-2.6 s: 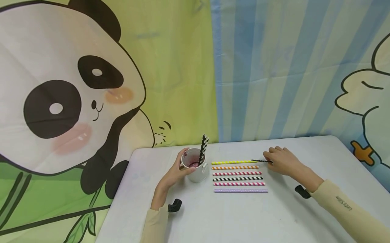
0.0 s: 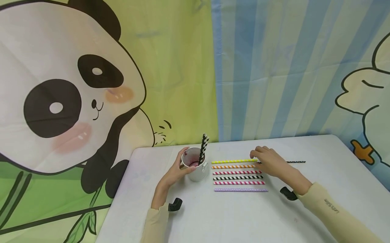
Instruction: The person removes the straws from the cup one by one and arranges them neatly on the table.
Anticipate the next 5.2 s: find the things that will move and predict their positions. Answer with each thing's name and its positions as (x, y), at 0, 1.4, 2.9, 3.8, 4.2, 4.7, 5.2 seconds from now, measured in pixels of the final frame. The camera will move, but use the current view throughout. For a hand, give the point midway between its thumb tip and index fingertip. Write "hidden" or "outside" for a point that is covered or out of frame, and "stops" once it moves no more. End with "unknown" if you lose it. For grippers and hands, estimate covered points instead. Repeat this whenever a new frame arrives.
black and white striped straw: (204, 150) (204, 150) (205, 148) (216, 141) (223, 138) (228, 142) (236, 153)
right hand: (252, 163) (209, 153) (204, 148) (216, 140) (223, 137) (226, 141) (232, 153)

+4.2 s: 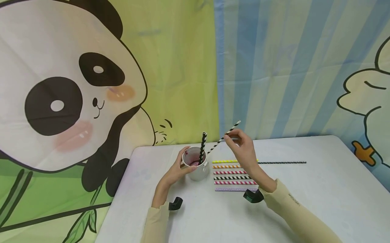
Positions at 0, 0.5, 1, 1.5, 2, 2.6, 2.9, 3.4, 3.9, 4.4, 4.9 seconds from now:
black and white striped straw: (224, 138) (229, 142) (237, 152) (242, 161) (255, 163) (273, 166) (280, 166) (286, 167) stops
right hand: (224, 137) (227, 141) (233, 153) (237, 161) (248, 164) (266, 167) (273, 168) (277, 169) stops

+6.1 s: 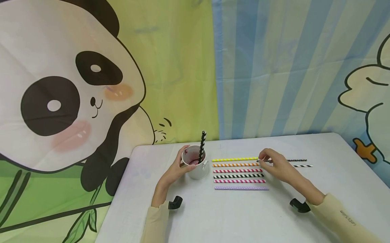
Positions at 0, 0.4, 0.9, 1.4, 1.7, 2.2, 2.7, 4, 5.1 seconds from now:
black and white striped straw: (202, 148) (202, 148) (202, 148) (202, 148) (202, 148) (202, 148) (203, 147) (210, 141) (218, 145)
right hand: (259, 162) (248, 163) (232, 163) (212, 155) (204, 150) (202, 149) (202, 148) (210, 141) (216, 150)

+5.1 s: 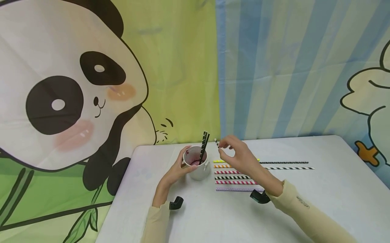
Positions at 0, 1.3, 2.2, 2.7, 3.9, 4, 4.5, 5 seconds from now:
black and white striped straw: (220, 146) (246, 169) (275, 170) (285, 172) (291, 174) stops
right hand: (218, 151) (242, 171) (268, 171) (278, 173) (284, 175) (284, 175) (282, 173) (267, 167)

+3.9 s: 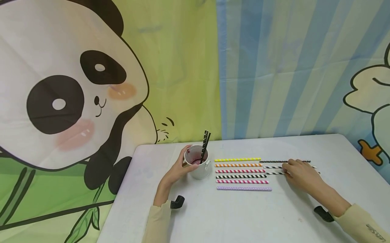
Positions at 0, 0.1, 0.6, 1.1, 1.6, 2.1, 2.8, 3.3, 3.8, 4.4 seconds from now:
right hand: (286, 174) (286, 174) (283, 172) (268, 166) (251, 152) (226, 150) (208, 149) (204, 149) (205, 146) (207, 143)

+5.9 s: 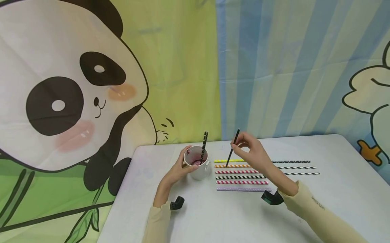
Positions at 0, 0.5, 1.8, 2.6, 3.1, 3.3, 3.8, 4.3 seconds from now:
solid black straw: (233, 148) (248, 162) (290, 178) (296, 179) stops
right hand: (232, 146) (240, 162) (277, 179) (286, 181) stops

